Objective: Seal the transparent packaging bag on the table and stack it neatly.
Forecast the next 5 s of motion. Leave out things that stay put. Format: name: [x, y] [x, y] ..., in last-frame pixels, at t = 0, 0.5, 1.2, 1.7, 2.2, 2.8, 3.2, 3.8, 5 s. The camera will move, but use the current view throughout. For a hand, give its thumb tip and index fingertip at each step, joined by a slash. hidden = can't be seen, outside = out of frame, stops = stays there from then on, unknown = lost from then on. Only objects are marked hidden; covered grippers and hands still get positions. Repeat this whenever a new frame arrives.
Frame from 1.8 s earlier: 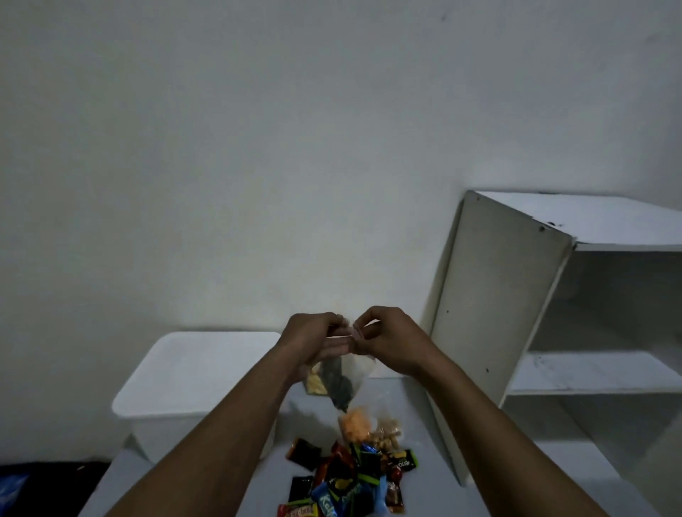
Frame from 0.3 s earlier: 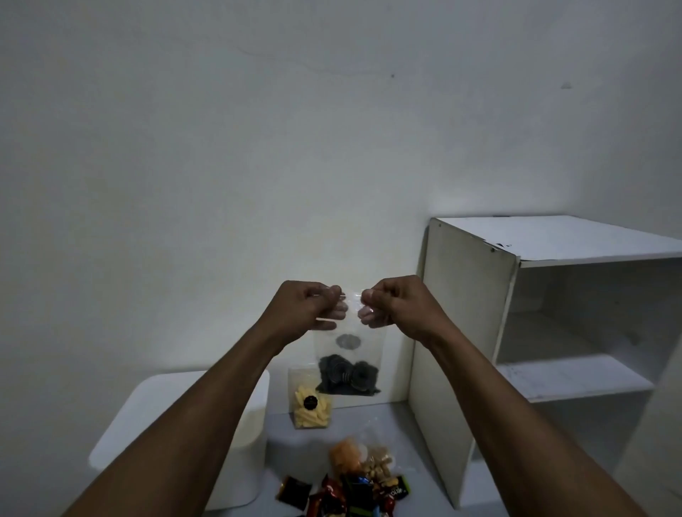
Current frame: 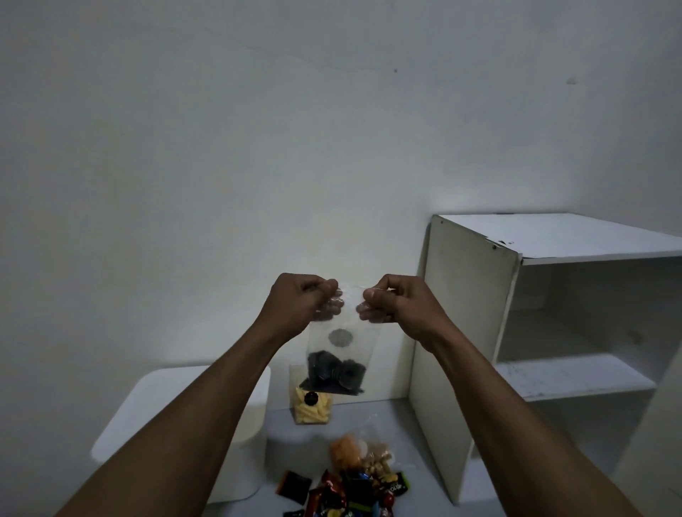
clear zip bag of dark cookies: [339, 344] [352, 339] [334, 338] [332, 379] [314, 406] stops
clear zip bag of orange snacks: [355, 448] [355, 448] [355, 448] [355, 448] [355, 448] [355, 448] [355, 448] [360, 438] [344, 375]
left hand: [334, 284]/[339, 294] [333, 289]/[338, 294] [317, 286]/[322, 293] [311, 369]/[316, 363] [300, 397]/[301, 391] [297, 404]/[296, 397] [330, 422]/[323, 417] [350, 442]/[335, 429] [334, 329]/[338, 331]
right hand: [366, 294]/[369, 302] [362, 294]/[361, 300] [362, 325]/[358, 321] [353, 359]/[349, 356] [334, 390]/[329, 390] [331, 389]/[334, 385] [353, 400]/[356, 388] [375, 426]/[377, 413] [356, 328]/[356, 330]

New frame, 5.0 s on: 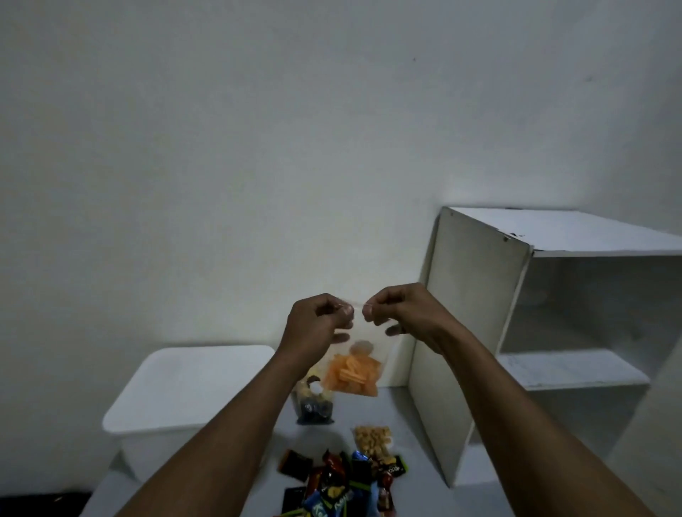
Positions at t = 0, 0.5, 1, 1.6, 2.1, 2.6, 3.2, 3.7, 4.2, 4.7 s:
clear zip bag of orange snacks: [357, 355] [360, 338] [354, 338] [373, 311] [371, 297] [367, 304] [370, 330] [326, 380] [317, 412] [323, 407]
left hand: [347, 312]/[351, 313] [349, 291]/[354, 291] [355, 287]/[355, 290] [370, 257]/[374, 264] [351, 253]/[355, 258] [362, 261]/[364, 263] [357, 301]/[355, 300] [316, 376]/[312, 375] [301, 408]/[302, 404] [321, 388]/[315, 380]
right hand: [369, 311]/[368, 314] [376, 295]/[373, 299] [379, 295]/[376, 298] [391, 266]/[388, 271] [389, 258]/[382, 259] [391, 266]/[391, 270] [387, 326]/[384, 322] [338, 375]/[342, 366] [333, 402]/[334, 394] [352, 400]/[354, 389]

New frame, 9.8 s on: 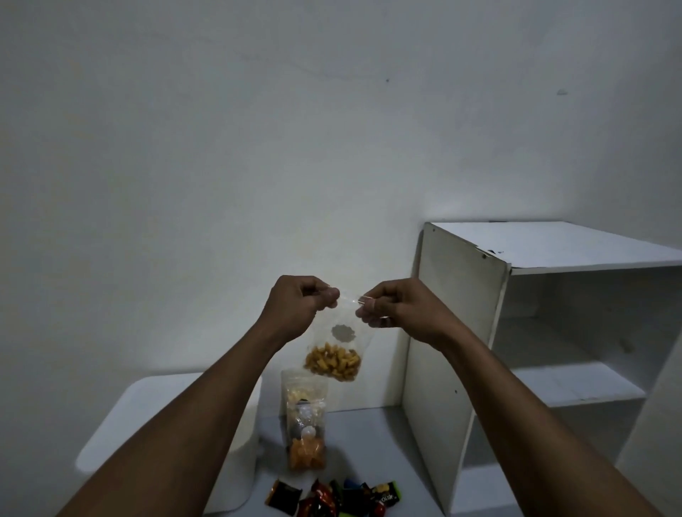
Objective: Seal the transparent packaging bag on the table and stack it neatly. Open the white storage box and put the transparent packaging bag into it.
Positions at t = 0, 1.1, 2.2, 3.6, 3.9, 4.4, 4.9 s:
clear zip bag of golden-brown snacks: [340, 340] [332, 332] [348, 383] [357, 410] [355, 408] [357, 405] [362, 401]
left hand: [336, 290]/[335, 297] [338, 301]/[343, 304] [330, 342]/[333, 341] [352, 404]/[342, 387] [354, 404]/[341, 387] [349, 401]/[352, 391] [222, 381]/[218, 369]
right hand: [368, 304]/[363, 304] [356, 307]/[352, 312] [364, 372]/[362, 367] [374, 395]/[373, 387] [376, 396]/[373, 384] [369, 384]/[371, 370] [275, 369]/[290, 354]

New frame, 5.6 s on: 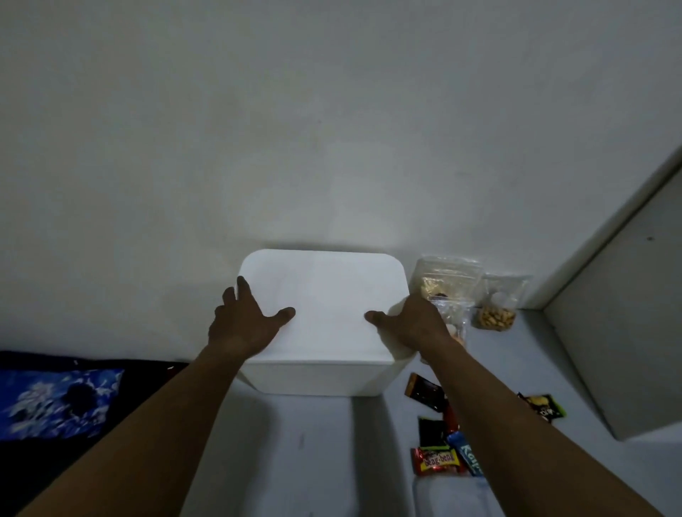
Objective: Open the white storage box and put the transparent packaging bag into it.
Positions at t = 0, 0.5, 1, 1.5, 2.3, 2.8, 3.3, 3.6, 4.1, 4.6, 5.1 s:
white storage box lid: [323, 305] [328, 306] [328, 302] [328, 300] [322, 292] [318, 284] [311, 333] [306, 411] [295, 505] stops
left hand: [292, 308]/[237, 275] [293, 308]/[242, 273] [299, 305]/[242, 274] [293, 304]/[228, 270] [274, 288]/[241, 271] [244, 279]/[220, 251] [222, 354]/[196, 309] [203, 460]/[194, 404] outside/[200, 492] outside/[195, 483] outside/[201, 479]
right hand: [370, 311]/[404, 309] [368, 311]/[397, 300] [369, 307]/[408, 289] [364, 305]/[408, 286] [362, 296]/[404, 276] [369, 285]/[406, 268] [397, 353]/[416, 318] [398, 456]/[425, 400] outside/[409, 493] outside outside

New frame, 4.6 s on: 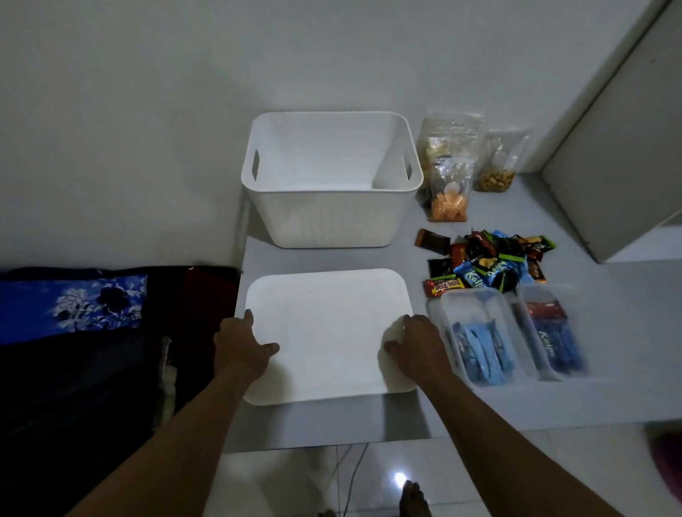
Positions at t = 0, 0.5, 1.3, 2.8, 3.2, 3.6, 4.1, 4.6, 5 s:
clear zip bag of orange snacks: [451, 192] [451, 192] [451, 192] [467, 182] [498, 138] [472, 60] [361, 70] [324, 133] [328, 159]
clear zip bag of golden-brown snacks: [500, 162] [500, 162] [500, 162] [501, 162] [541, 116] [528, 44] [422, 44] [371, 130] [369, 170]
white storage box lid: [329, 335] [328, 334] [332, 291] stops
left hand: [278, 345]/[243, 314] [276, 343]/[248, 311] [458, 228]/[447, 203] [471, 163]/[464, 170] [496, 111]/[513, 82] [476, 12]/outside [368, 22]/[369, 19] [322, 97]/[329, 92] [331, 132]/[337, 128]
right hand: [386, 340]/[404, 326] [385, 340]/[400, 326] [493, 216]/[507, 191] [529, 140]/[522, 143] [576, 82]/[557, 68] outside outside [378, 95]/[375, 103] [377, 137]/[373, 137]

